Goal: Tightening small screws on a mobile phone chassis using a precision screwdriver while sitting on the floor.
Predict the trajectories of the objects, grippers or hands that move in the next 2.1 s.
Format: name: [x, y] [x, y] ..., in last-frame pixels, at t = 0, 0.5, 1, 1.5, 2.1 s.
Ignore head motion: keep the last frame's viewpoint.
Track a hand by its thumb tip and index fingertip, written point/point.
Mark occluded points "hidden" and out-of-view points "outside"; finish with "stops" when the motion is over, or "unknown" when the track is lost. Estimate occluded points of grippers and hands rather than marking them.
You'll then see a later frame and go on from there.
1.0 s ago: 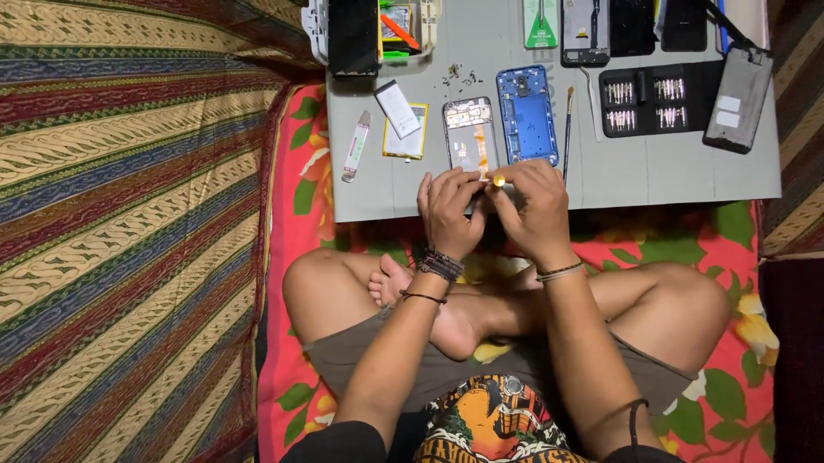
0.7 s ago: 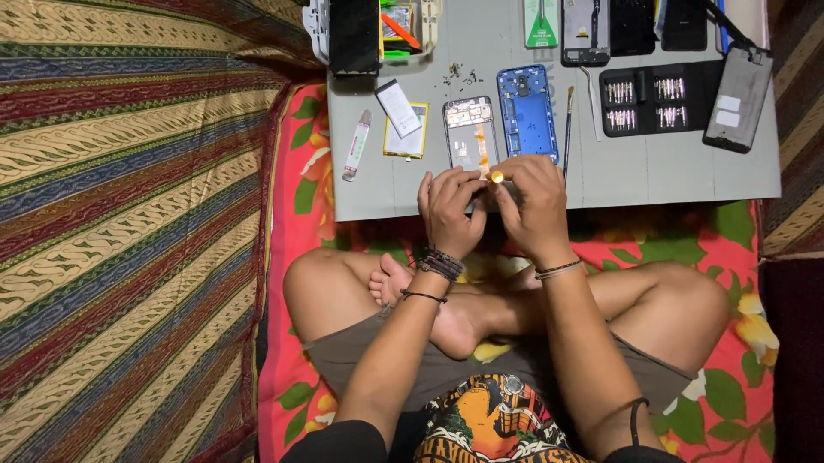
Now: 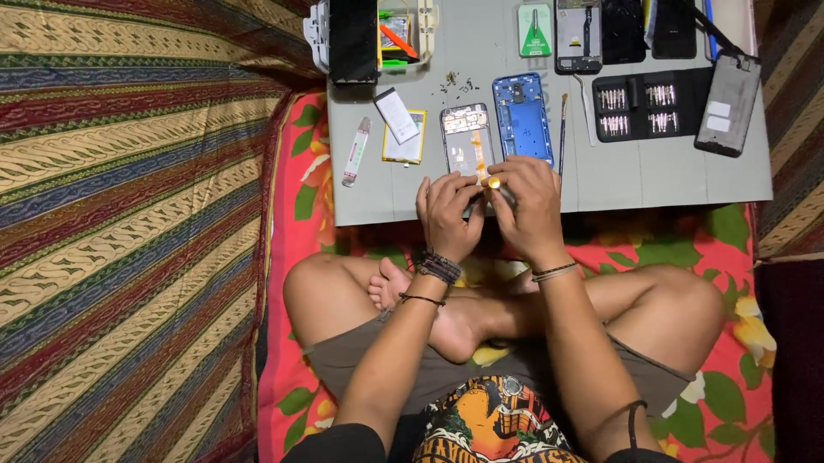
yellow-capped precision screwdriver: [493, 185] [506, 184] [523, 180] [515, 178] [500, 182]
right hand: [488, 189]/[484, 187] [499, 186]/[493, 181] [516, 187]/[514, 175] [511, 183]/[506, 173] [502, 187]/[493, 183]

